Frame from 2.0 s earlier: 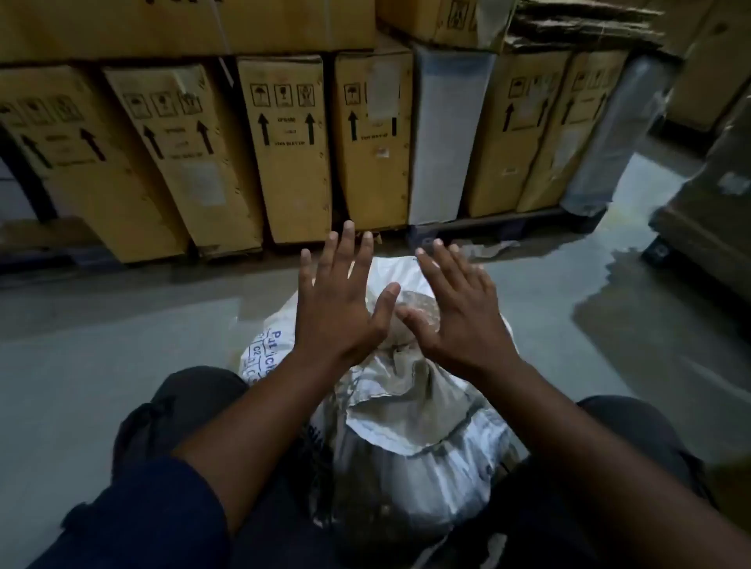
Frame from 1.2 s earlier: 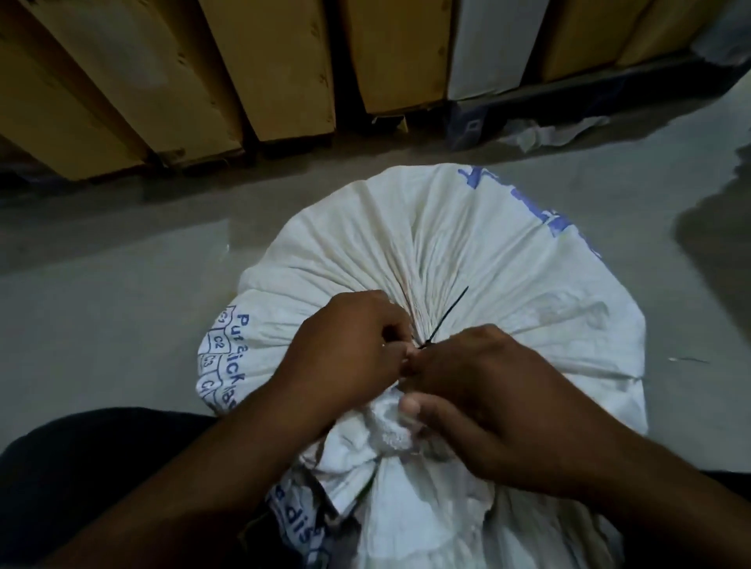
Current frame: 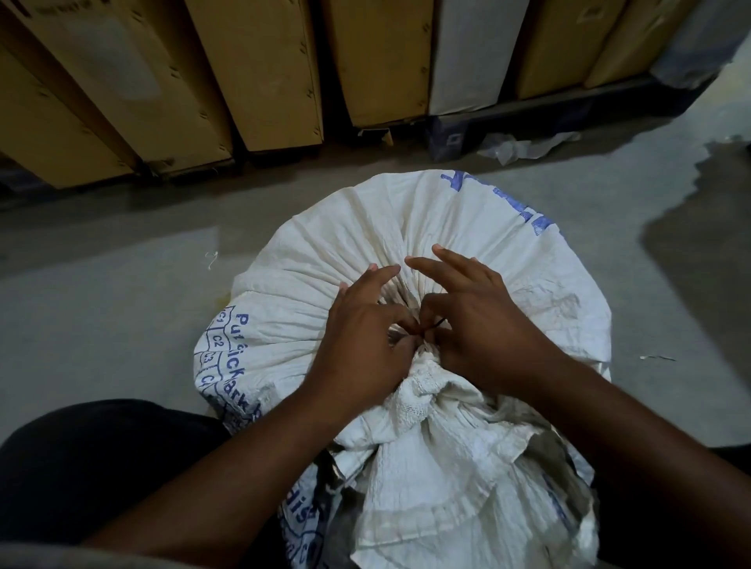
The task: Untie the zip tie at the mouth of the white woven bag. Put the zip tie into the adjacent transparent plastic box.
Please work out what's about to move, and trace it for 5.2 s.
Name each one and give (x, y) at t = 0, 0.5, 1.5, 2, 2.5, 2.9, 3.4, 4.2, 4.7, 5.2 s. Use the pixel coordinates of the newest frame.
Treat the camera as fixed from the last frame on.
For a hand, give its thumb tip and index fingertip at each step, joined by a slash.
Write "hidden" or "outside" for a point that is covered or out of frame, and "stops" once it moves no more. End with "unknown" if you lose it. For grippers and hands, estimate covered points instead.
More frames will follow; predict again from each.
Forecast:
black zip tie: (422, 332) (430, 326) (442, 318) (443, 306) (448, 287) (451, 241) hidden hidden hidden hidden
left hand: (416, 336)/(427, 331) (422, 336)/(425, 336) (428, 325)/(427, 327) (422, 311)/(414, 308) (439, 305)/(444, 304) (454, 249)/(456, 249) unknown
right hand: (433, 341)/(424, 340) (436, 336)/(429, 337) (450, 320)/(452, 320) (471, 289)/(471, 289) (452, 261)/(448, 259) (463, 273)/(473, 274) unknown

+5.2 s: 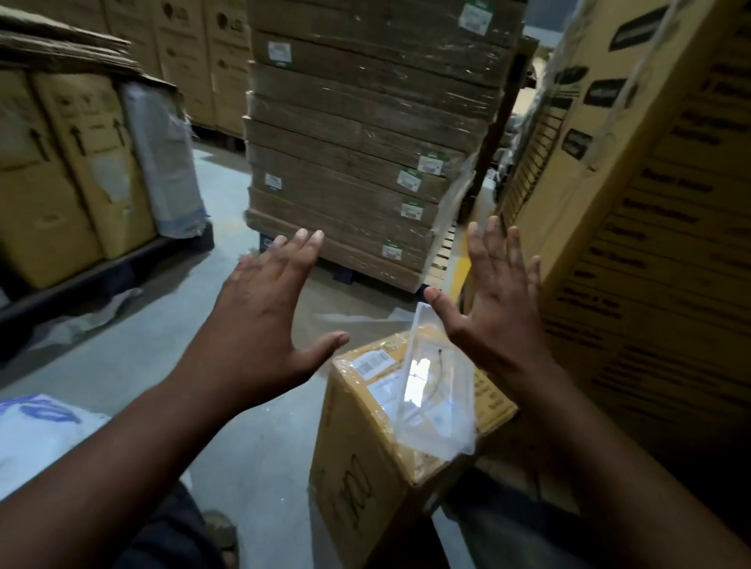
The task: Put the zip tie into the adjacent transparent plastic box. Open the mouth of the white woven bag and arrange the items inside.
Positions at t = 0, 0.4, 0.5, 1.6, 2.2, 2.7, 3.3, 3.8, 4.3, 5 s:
white woven bag: (41, 440) (41, 440) (41, 440) (41, 440) outside outside outside outside outside outside
left hand: (349, 337)/(319, 231) (183, 302)/(106, 167) (103, 285)/outside outside outside outside outside outside outside outside
right hand: (432, 286)/(479, 220) (293, 251)/(339, 165) (242, 235)/(286, 140) outside outside outside outside outside outside outside

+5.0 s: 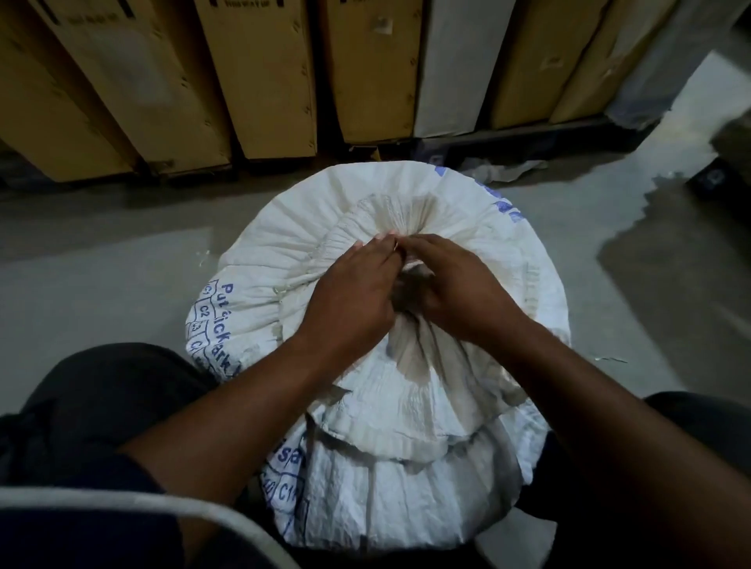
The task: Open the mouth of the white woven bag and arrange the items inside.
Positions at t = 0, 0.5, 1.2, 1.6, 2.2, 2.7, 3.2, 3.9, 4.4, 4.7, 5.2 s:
white woven bag: (381, 352) (381, 341) (379, 343) (380, 338) (384, 344) (382, 346) (384, 351) (386, 346) (385, 343) (379, 336) (378, 350)
left hand: (387, 285)/(403, 237) (392, 277)/(414, 251) (394, 318)/(375, 239) (381, 280)/(376, 239) (386, 295)/(378, 264) (340, 366)/(359, 278) (361, 394)/(380, 278) (385, 276)/(376, 225) (364, 223)/(326, 175) (364, 235)/(328, 181) (324, 249)/(259, 191)
right hand: (407, 282)/(399, 234) (409, 294)/(398, 263) (405, 323)/(402, 253) (401, 308)/(366, 259) (406, 322)/(413, 247) (417, 314)/(407, 247) (403, 374)/(398, 269) (411, 289)/(406, 243) (437, 247)/(452, 188) (472, 221)/(507, 170) (432, 346)/(428, 249)

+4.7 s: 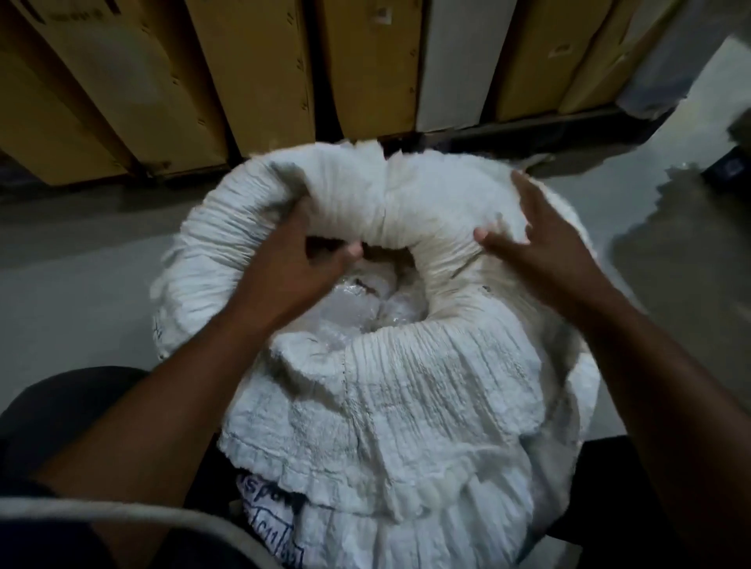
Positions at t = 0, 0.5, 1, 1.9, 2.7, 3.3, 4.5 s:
white woven bag: (378, 352) (378, 364) (393, 375) (406, 406) (401, 402) (404, 398) (426, 412)
left hand: (361, 244)/(321, 186) (319, 258)/(250, 197) (362, 396)/(375, 303) (370, 372)/(361, 307) (353, 336)/(391, 272) (419, 547)/(459, 421) (328, 357)/(259, 266)
right hand: (477, 228)/(515, 170) (434, 360)/(430, 255) (419, 298)/(425, 237) (403, 366)/(418, 366) (447, 261)/(431, 261) (409, 315)/(424, 211) (482, 404)/(453, 371)

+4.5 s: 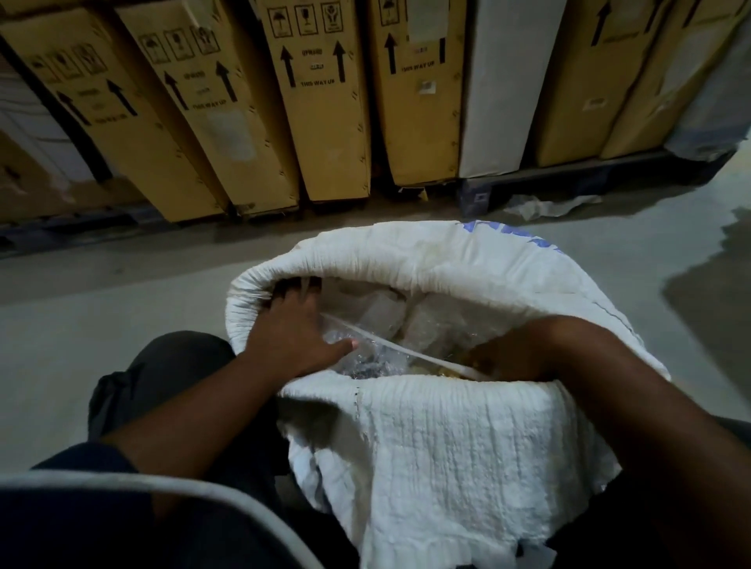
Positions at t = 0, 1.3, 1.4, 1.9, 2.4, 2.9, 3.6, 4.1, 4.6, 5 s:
white woven bag: (437, 393) (418, 346) (413, 341) (422, 365) (413, 402) (414, 387) (420, 331) (396, 355) (400, 367) (409, 356)
left hand: (359, 340)/(313, 269) (326, 197)/(348, 225) (363, 218)/(360, 228) (336, 370)/(347, 309) (215, 480)/(268, 368) (382, 349)/(390, 334) (312, 310)/(316, 236) (325, 312)/(330, 255) (375, 272)/(371, 260) (379, 294)/(349, 231)
right hand: (483, 386)/(464, 364) (505, 202)/(484, 219) (491, 205)/(472, 219) (457, 356)/(450, 290) (598, 442)/(588, 312) (427, 347)/(419, 324) (518, 286)/(506, 205) (385, 428)/(333, 425) (415, 324)/(398, 270) (455, 293)/(465, 225)

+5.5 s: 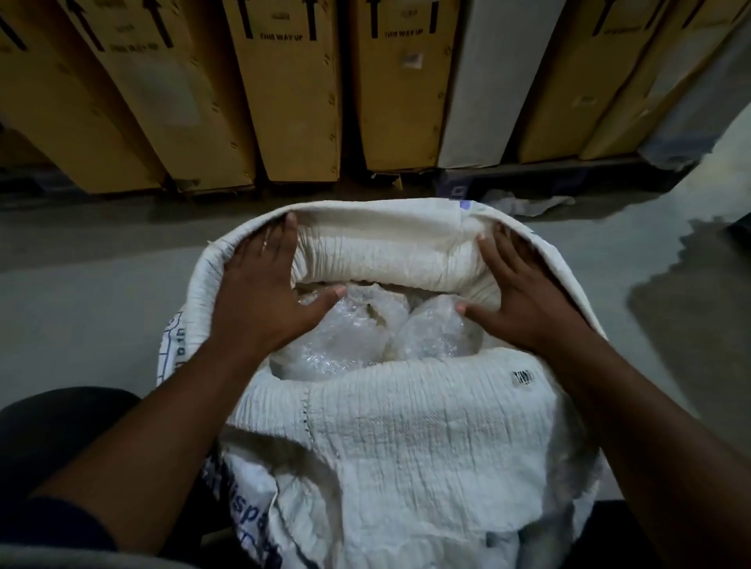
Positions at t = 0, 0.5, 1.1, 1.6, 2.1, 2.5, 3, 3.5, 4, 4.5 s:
white woven bag: (387, 387) (392, 420) (393, 464) (386, 423) (379, 415) (369, 402) (365, 358) (376, 391) (399, 496) (394, 522)
left hand: (340, 284)/(286, 213) (319, 485)/(332, 373) (390, 505)/(387, 381) (372, 388)/(339, 286) (380, 408)/(350, 298) (364, 323)/(327, 251) (312, 227)/(287, 188) (357, 335)/(324, 262) outside/(290, 532) (342, 527)/(291, 388)
right hand: (460, 302)/(487, 231) (475, 476)/(445, 344) (471, 457)/(441, 356) (459, 351)/(487, 253) (430, 366)/(433, 306) (436, 342)/(444, 265) (456, 279)/(501, 200) (434, 337)/(445, 252) outside/(434, 485) (442, 542)/(469, 402)

